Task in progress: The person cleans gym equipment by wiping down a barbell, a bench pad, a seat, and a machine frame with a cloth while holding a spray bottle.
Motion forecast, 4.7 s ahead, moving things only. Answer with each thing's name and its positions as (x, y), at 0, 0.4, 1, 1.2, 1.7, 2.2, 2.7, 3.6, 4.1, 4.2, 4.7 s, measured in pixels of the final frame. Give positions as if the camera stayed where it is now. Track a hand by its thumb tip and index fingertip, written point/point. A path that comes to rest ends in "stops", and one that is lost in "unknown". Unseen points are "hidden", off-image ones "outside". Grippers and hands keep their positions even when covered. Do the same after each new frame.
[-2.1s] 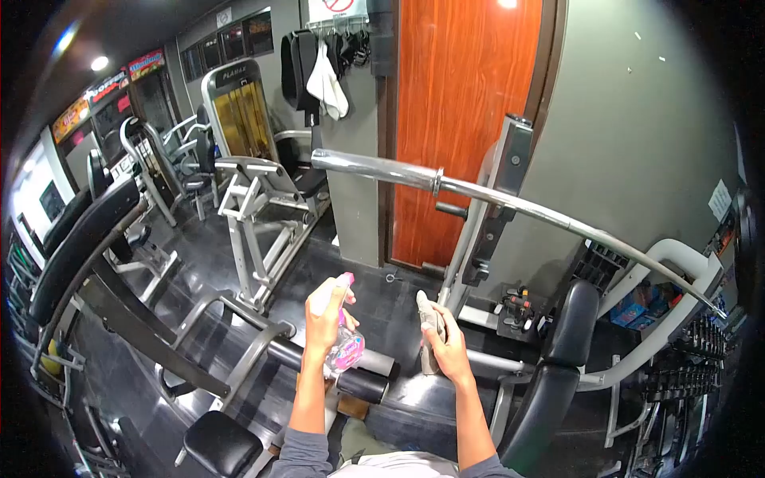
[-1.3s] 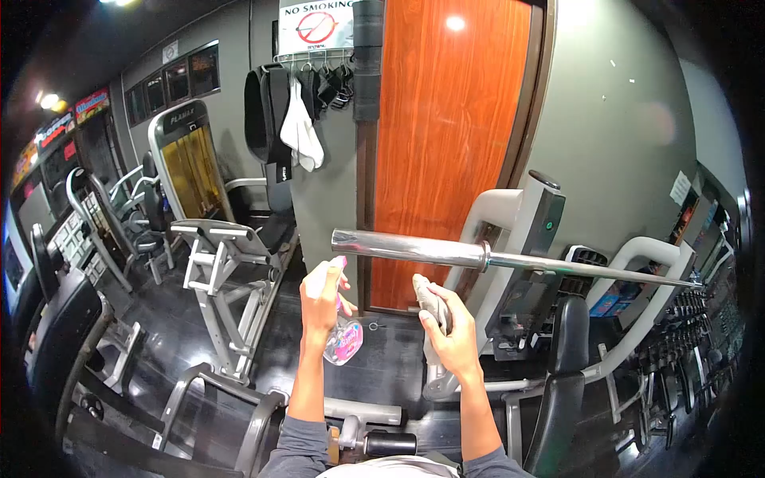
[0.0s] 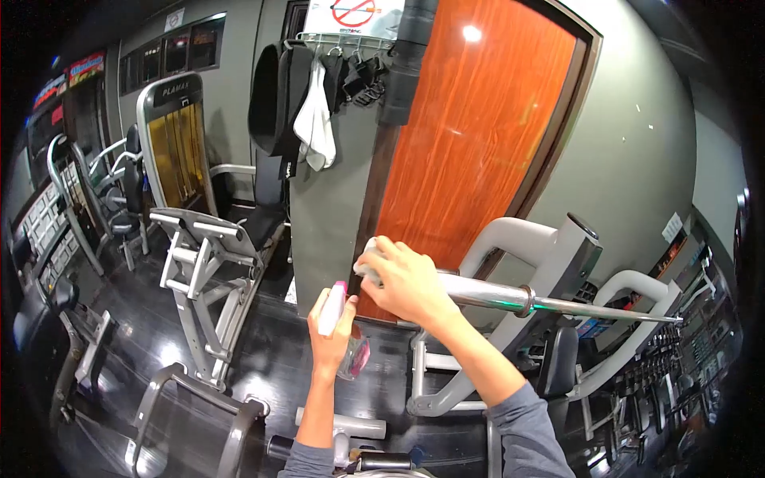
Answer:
clear spray bottle with pink nozzle: (353, 350) (335, 359) (318, 361) (339, 347) (358, 302) (365, 297) (365, 297) (398, 335) (389, 330) (391, 331) (396, 333)
grey cleaning cloth: (368, 263) (362, 280) (415, 291) (373, 280) (414, 263) (421, 255) (466, 280) (474, 312) (438, 341) (438, 335) (462, 333)
left hand: (353, 296)/(347, 302) (338, 312)/(335, 320) (333, 327)/(329, 336) (352, 308)/(348, 317) (384, 282)/(367, 270) (393, 281)/(383, 257) (395, 281)/(386, 262) (426, 287)/(425, 278) (420, 280)/(423, 273) stops
right hand: (366, 279)/(370, 269) (363, 289)/(366, 274) (429, 314)/(400, 298) (395, 304)/(364, 289) (419, 270)/(409, 255) (418, 263)/(413, 263) (459, 299)/(467, 274) (463, 326)/(474, 309) (467, 326)/(462, 318) (463, 317)/(448, 309) (490, 313)/(473, 308)

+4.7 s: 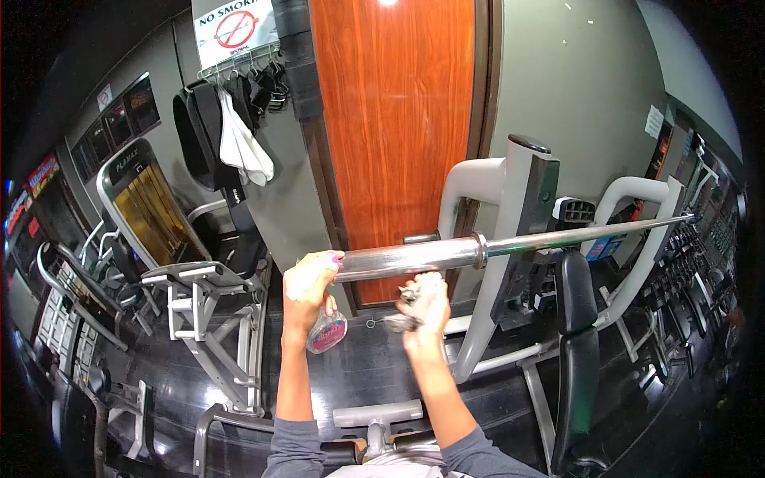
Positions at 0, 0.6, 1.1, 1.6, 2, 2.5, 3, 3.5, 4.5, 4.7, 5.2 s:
clear spray bottle with pink nozzle: (326, 325) (335, 325) (356, 324) (372, 304) (370, 307) (373, 314) (370, 319) (373, 318) (452, 322) (465, 319) (465, 304)
grey cleaning cloth: (415, 305) (429, 282) (410, 260) (409, 242) (458, 241) (469, 267) (449, 307) (447, 305) (545, 274) (547, 262) (498, 243)
left hand: (336, 266)/(341, 258) (333, 264)/(341, 255) (377, 259)/(381, 256) (395, 235)/(401, 240) (398, 243)/(401, 247) (395, 248)/(397, 259) (400, 253)/(399, 264) (399, 253)/(398, 263) (487, 252)/(475, 271) (498, 248)/(483, 267) (476, 240)/(474, 259)
right hand: (441, 275)/(420, 274) (424, 275)/(449, 252) (413, 275)/(409, 249) (404, 249)/(407, 242) (462, 261)/(461, 234) (469, 289)/(478, 256) (462, 289)/(460, 278) (462, 280)/(450, 278) (541, 276)/(541, 248) (545, 266)/(546, 239) (496, 268)/(497, 238)

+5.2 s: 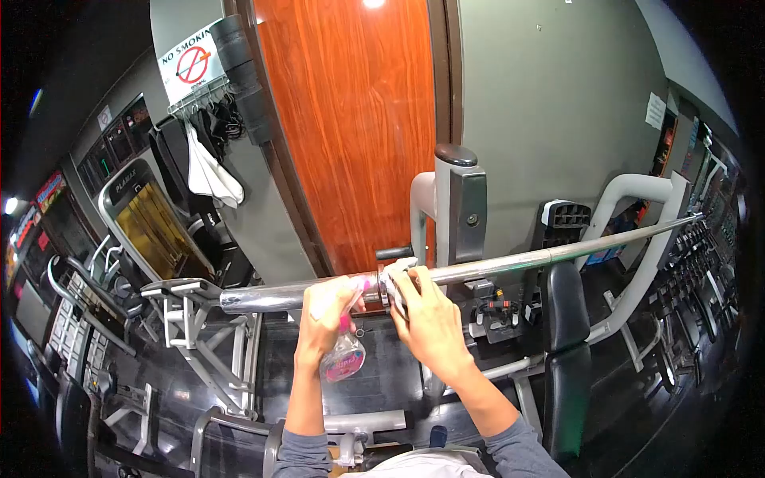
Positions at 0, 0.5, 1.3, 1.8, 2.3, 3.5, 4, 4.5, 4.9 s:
clear spray bottle with pink nozzle: (342, 348) (350, 347) (352, 348) (347, 352) (344, 357) (409, 339) (434, 339) (446, 329) (442, 330)
grey cleaning cloth: (397, 281) (390, 278) (399, 320) (396, 329) (402, 330) (432, 276) (449, 274) (475, 269) (518, 261)
left hand: (354, 283)/(364, 299) (356, 276)/(373, 272) (359, 282)/(372, 272) (358, 283)/(372, 272) (359, 289)/(372, 275) (398, 279)/(408, 273) (424, 274)/(427, 265) (443, 261)/(453, 262) (433, 262)/(448, 265)
right hand: (396, 308)/(394, 276) (392, 275)/(397, 267) (394, 320)/(399, 302) (411, 304)/(401, 299) (412, 308)/(403, 300) (449, 283)/(426, 269) (457, 277)/(438, 265) (487, 268)/(472, 255) (531, 271)/(517, 256)

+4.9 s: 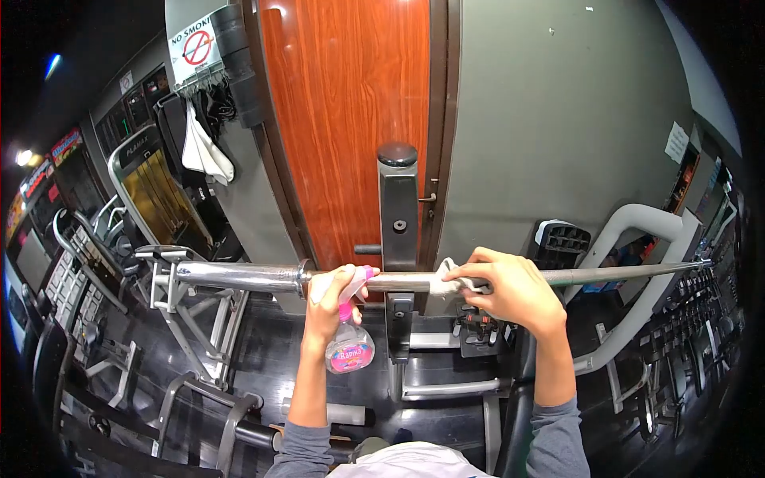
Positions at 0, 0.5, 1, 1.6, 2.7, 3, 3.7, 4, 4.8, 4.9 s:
clear spray bottle with pink nozzle: (349, 338) (353, 336) (352, 338) (358, 358) (434, 375) (451, 364) (457, 366) (447, 368) (414, 385) (410, 387)
grey cleaning cloth: (451, 281) (443, 283) (446, 290) (454, 293) (441, 263) (506, 270) (506, 266) (460, 278) (482, 296) (500, 305)
left hand: (348, 265)/(373, 271) (346, 271)/(372, 271) (344, 272)/(372, 272) (363, 289)/(376, 280) (432, 315)/(442, 316) (446, 306)/(450, 308) (443, 309)/(453, 320) (426, 315)/(441, 325) (397, 329)/(416, 339) (398, 333)/(415, 344)
right hand: (466, 295)/(450, 275) (461, 302)/(442, 284) (466, 305)/(442, 298) (462, 312)/(454, 296) (441, 262)/(437, 260) (508, 280)/(500, 269) (513, 285)/(507, 270) (475, 290)/(461, 281) (494, 312)/(487, 296) (495, 316)/(500, 299)

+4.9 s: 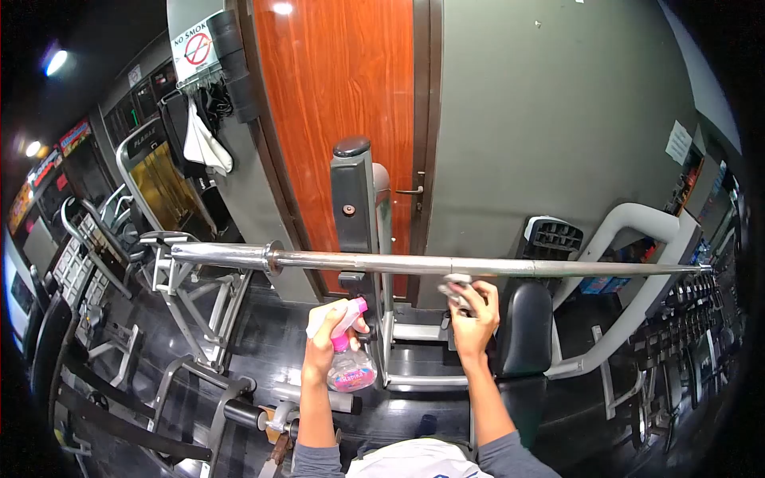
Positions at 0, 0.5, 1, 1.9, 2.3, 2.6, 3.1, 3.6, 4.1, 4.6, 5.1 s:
clear spray bottle with pink nozzle: (349, 358) (344, 359) (367, 348) (396, 335) (407, 316) (408, 314) (411, 314) (416, 318) (435, 319) (437, 320) (427, 322)
grey cleaning cloth: (457, 292) (397, 309) (441, 312) (452, 271) (449, 258) (520, 255) (480, 273) (456, 272) (516, 270) (513, 256) (497, 250)
left hand: (338, 306)/(360, 319) (341, 307)/(365, 318) (364, 293)/(382, 311) (404, 276)/(418, 275) (416, 252)/(430, 251) (421, 246)/(434, 246) (424, 249)/(437, 255) (426, 257)/(439, 258) (432, 264)/(439, 256) (430, 265)/(439, 258) (425, 263)/(436, 256)
right hand: (453, 303)/(456, 286) (418, 279)/(392, 282) (466, 282)/(440, 283) (455, 294)/(459, 267) (447, 259)/(449, 252) (521, 258)/(522, 256) (485, 296)/(483, 267) (459, 291)/(452, 268) (516, 289)/(518, 267) (522, 257)/(516, 252) (499, 252)/(501, 253)

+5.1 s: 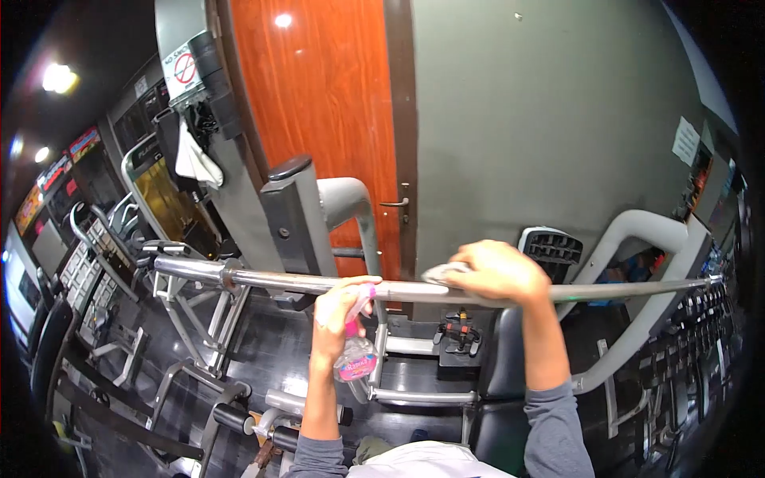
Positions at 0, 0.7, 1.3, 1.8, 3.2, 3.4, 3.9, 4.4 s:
clear spray bottle with pink nozzle: (355, 349) (233, 305) (231, 293) (227, 288) (204, 278) stops
grey cleaning cloth: (445, 274) (305, 218) (293, 246) (289, 252) (249, 204) (265, 187) (260, 174) (269, 183)
left hand: (353, 289)/(373, 280) (219, 223)/(246, 250) (233, 228)/(256, 248) (229, 234)/(257, 246) (212, 206)/(235, 224) (214, 219)/(233, 225) (211, 231)/(232, 237) (211, 230)/(233, 238)
right hand: (441, 277)/(454, 276) (319, 238)/(301, 206) (313, 262)/(283, 242) (314, 260)/(281, 249) (254, 214)/(248, 194) (269, 193)/(269, 179) (261, 172)/(264, 167) (261, 217)/(266, 206)

